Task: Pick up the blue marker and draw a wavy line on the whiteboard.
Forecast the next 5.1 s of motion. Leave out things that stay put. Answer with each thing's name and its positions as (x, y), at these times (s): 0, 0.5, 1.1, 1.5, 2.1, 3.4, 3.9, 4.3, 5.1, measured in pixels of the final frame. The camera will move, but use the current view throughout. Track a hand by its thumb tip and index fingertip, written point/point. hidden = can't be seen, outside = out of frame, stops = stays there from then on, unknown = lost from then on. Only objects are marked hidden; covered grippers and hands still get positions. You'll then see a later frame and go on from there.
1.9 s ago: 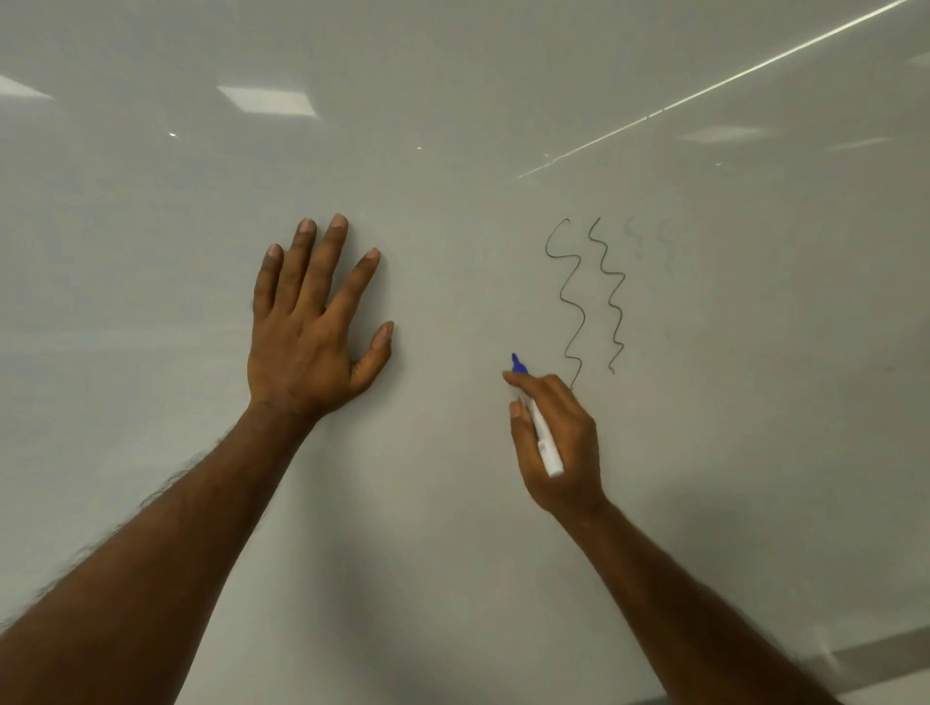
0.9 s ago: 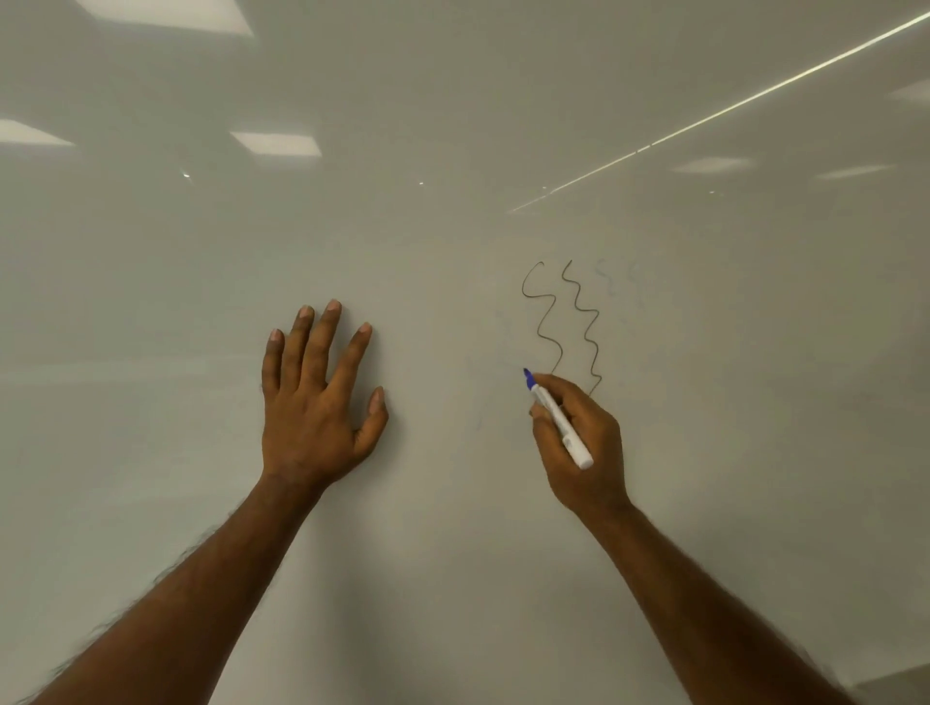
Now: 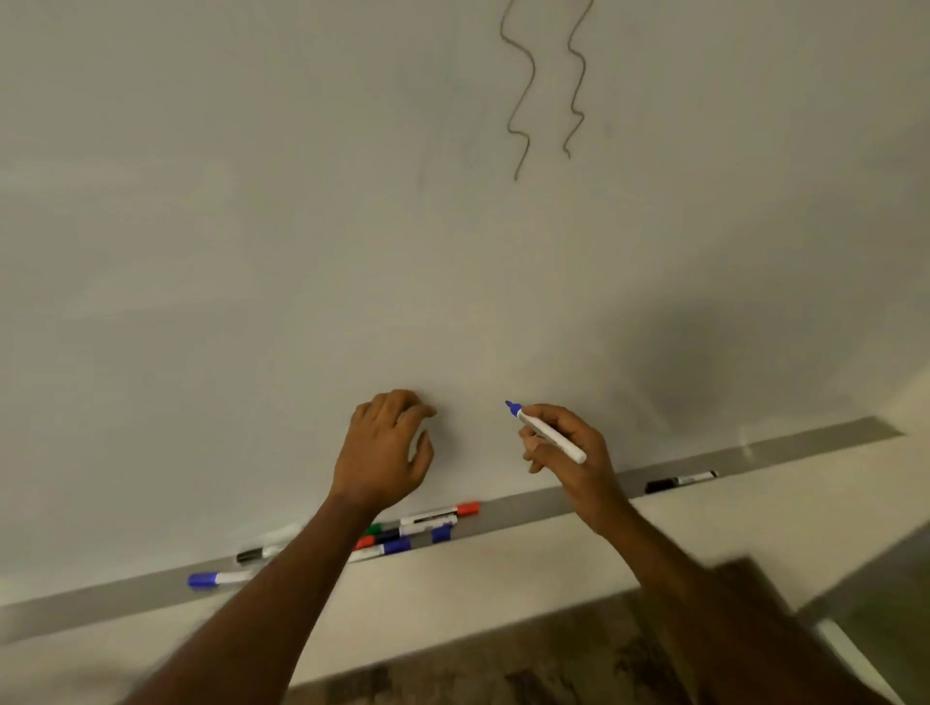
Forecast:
blue marker with white barrel: (549, 433) (545, 488) (539, 530) (540, 530) (573, 543) (850, 676) hidden hidden hidden
blue marker cap: (442, 533) (442, 533) (451, 532) (468, 528) (534, 534) (822, 648) hidden hidden hidden
left hand: (425, 437)/(428, 413) (442, 521)/(443, 515) (453, 534)/(452, 523) (470, 535)/(471, 521) (529, 543)/(535, 530) (706, 609)/(696, 558) (715, 605)/(700, 557) (643, 607)/(623, 564) (408, 608)/(391, 570)
right hand: (531, 440)/(525, 417) (543, 504)/(537, 480) (538, 540)/(536, 523) (539, 532)/(536, 522) (572, 545)/(567, 536) (849, 679)/(848, 683) outside (784, 688)/(795, 650) (473, 599)/(464, 556)

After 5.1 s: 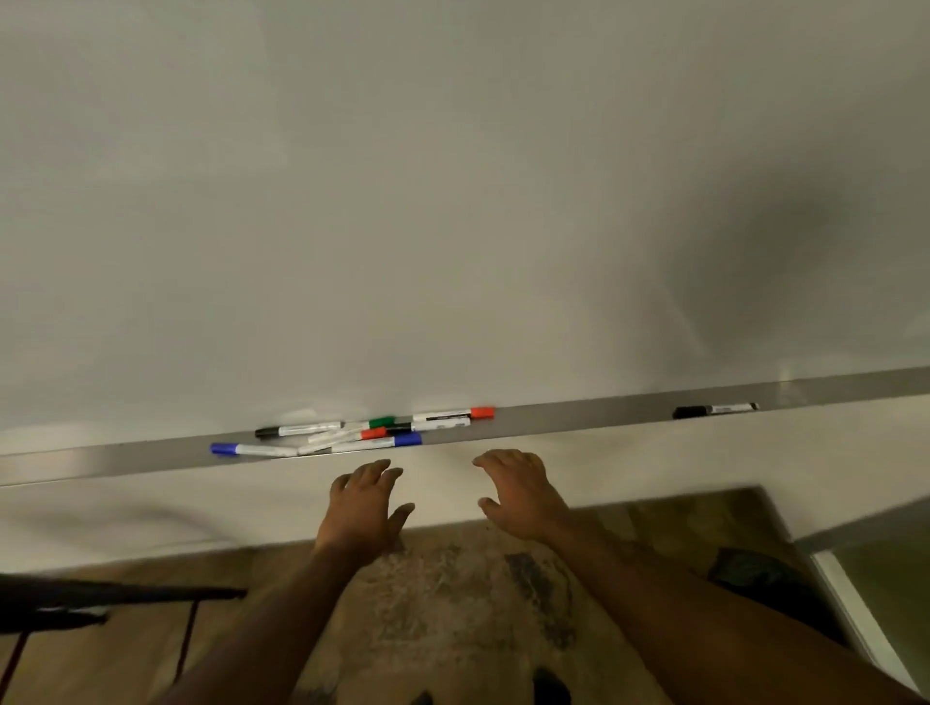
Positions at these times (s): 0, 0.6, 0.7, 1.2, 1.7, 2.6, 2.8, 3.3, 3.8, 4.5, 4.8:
blue marker with white barrel: (368, 445) (368, 445) (368, 445) (372, 445) (420, 392) (470, 410) (475, 413) (506, 415) (518, 398) (529, 332) (545, 230)
blue marker cap: (408, 439) (408, 439) (407, 438) (397, 431) (386, 423) (429, 424) (435, 426) (428, 424) (419, 436) stops
left hand: (413, 498)/(400, 461) (358, 475)/(350, 438) (354, 475)/(346, 440) (333, 475)/(324, 441) (374, 421)/(375, 403) (444, 423)/(433, 434) (452, 425)/(437, 437) (461, 437)/(446, 410) (422, 433)/(426, 430) (418, 370)/(418, 359) (351, 220)/(352, 198)
right hand: (478, 497)/(473, 457) (395, 451)/(389, 428) (391, 448)/(387, 428) (388, 449)/(395, 428) (389, 416)/(386, 418) (440, 413)/(434, 427) (445, 417)/(440, 427) (484, 412)/(473, 418) (496, 397)/(488, 402) (505, 330)/(494, 330) (507, 229)/(501, 214)

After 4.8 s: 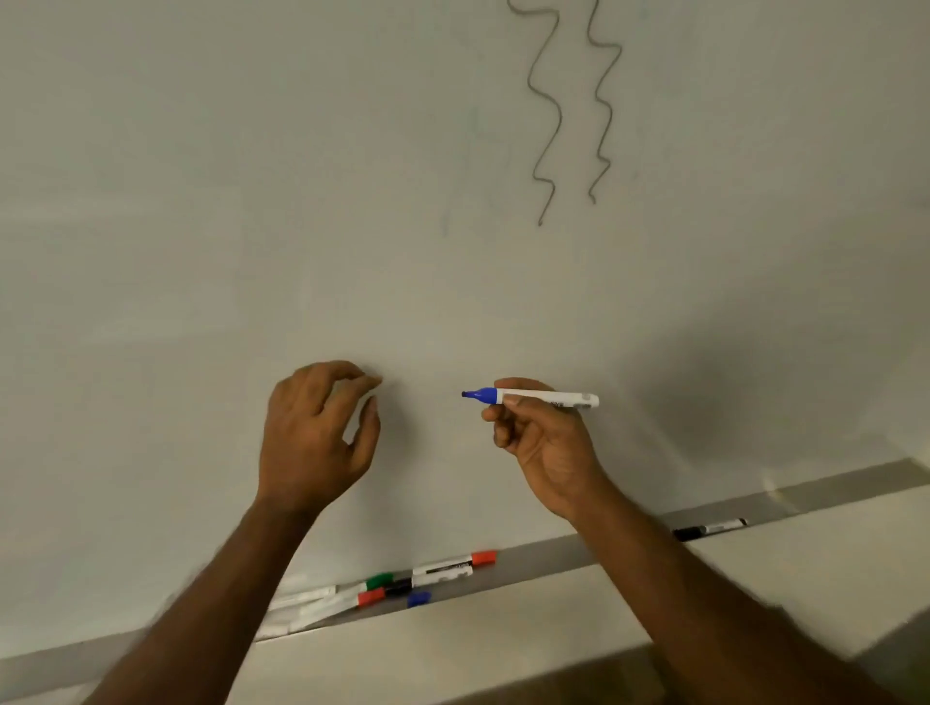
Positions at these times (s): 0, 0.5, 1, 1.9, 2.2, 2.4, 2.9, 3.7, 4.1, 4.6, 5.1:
blue marker with white barrel: (532, 397) (505, 179) (460, 94) (522, 41) (534, 172) (543, 238) (532, 386) (552, 541) (559, 560) (576, 566) (593, 586)
blue marker cap: (418, 597) (418, 597) (418, 597) (418, 597) (418, 597) (418, 597) (418, 597) (418, 597) (434, 590) (476, 585) (541, 605)
left hand: (367, 398)/(368, 379) (265, 133)/(241, 62) (283, 109)/outside (294, 153)/(254, 52) (308, 190)/(276, 101) (325, 213)/(295, 132) (390, 380)/(388, 347) (425, 606)/(429, 586) (429, 595)/(433, 585) (470, 594)/(476, 589) (528, 614)/(532, 592)
right hand: (501, 398)/(495, 387) (478, 157)/(461, 137) (438, 65)/(430, 29) (492, 24)/outside (506, 162)/(512, 120) (517, 228)/(520, 198) (511, 387)/(511, 373) (540, 543)/(534, 538) (548, 560)/(542, 558) (567, 564)/(563, 567) (582, 577)/(581, 581)

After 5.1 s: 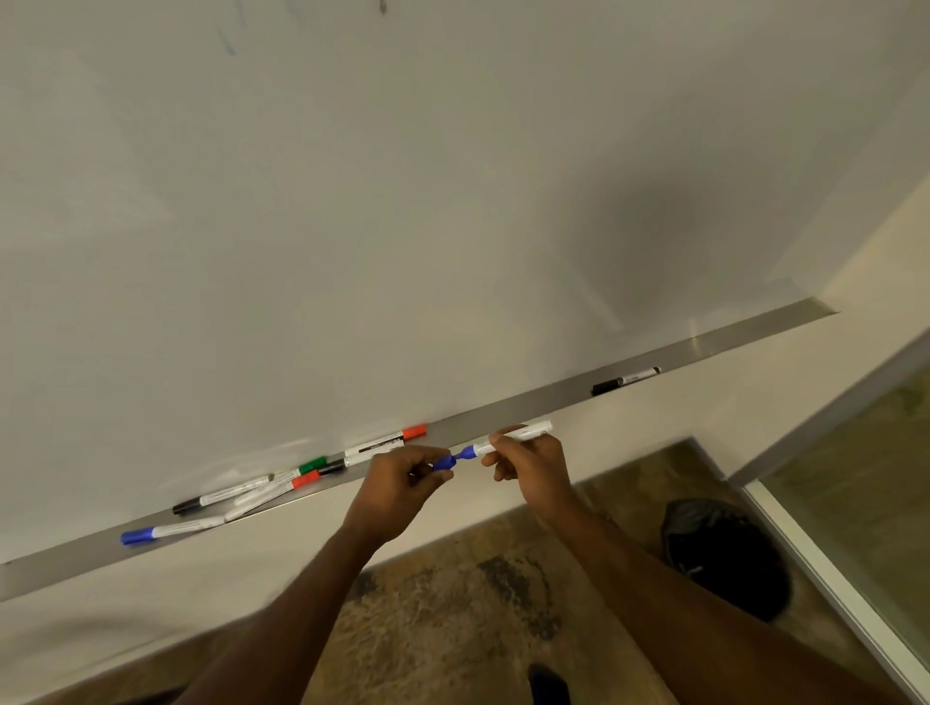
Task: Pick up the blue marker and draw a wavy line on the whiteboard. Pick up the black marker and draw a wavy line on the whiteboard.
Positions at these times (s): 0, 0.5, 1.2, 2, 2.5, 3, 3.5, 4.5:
blue marker with white barrel: (504, 440) (527, 432) (573, 442) (769, 526) hidden hidden hidden hidden
blue marker cap: (443, 464) (481, 449) (541, 446) (762, 496) hidden hidden hidden hidden
black marker with white barrel: (369, 455) (369, 455) (369, 455) (369, 455) (369, 455) (369, 455) (369, 455) (351, 464)
left hand: (446, 473)/(450, 454) (472, 449)/(483, 437) (528, 451)/(536, 445) (626, 488)/(627, 473) (662, 481)/(654, 465) (526, 518)/(526, 488) (382, 561)/(381, 524) (281, 514)/(281, 489)
right hand: (495, 435)/(492, 438) (516, 427)/(508, 432) (596, 425)/(592, 431) (770, 543)/(765, 547) (767, 563)/(783, 547) (633, 538)/(633, 511) (482, 541)/(475, 519) (335, 469)/(341, 461)

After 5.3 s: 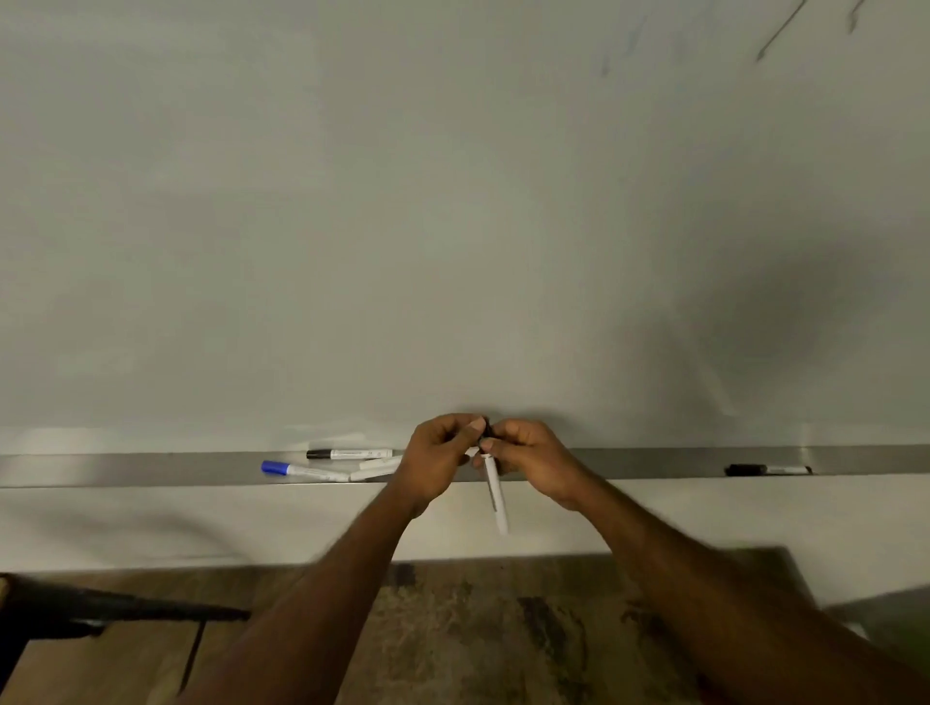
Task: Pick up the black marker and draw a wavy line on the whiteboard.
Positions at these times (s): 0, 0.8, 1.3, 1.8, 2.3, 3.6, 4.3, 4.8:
black marker with white barrel: (496, 487) (533, 479) (557, 472) (569, 452) (631, 285) (691, 61) outside (678, 145)
black marker cap: (487, 430) (480, 408) (457, 459) (471, 474) (479, 476) stops
left hand: (478, 420)/(490, 426) (468, 399)/(478, 406) (469, 467)/(465, 460) (466, 471)/(465, 458) (481, 274)/(477, 229) outside outside (457, 1)/outside
right hand: (484, 441)/(474, 444) (528, 445)/(501, 453) (546, 444)/(535, 435) (565, 440)/(571, 434) (603, 323)/(631, 250) outside outside (677, 93)/(694, 42)

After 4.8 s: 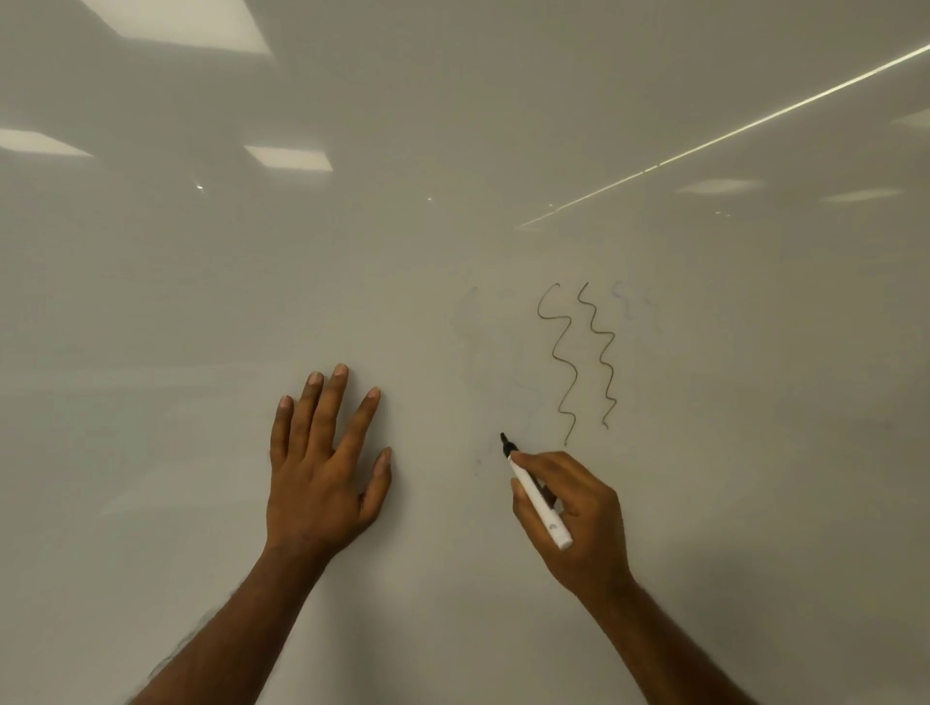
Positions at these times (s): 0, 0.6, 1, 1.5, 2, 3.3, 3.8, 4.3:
black marker with white barrel: (536, 494) (550, 629) outside outside outside outside outside outside
left hand: (384, 445)/(367, 386) (426, 608)/(414, 554) outside outside outside outside outside outside
right hand: (516, 480)/(518, 453) (512, 673)/(527, 590) outside outside outside outside outside outside

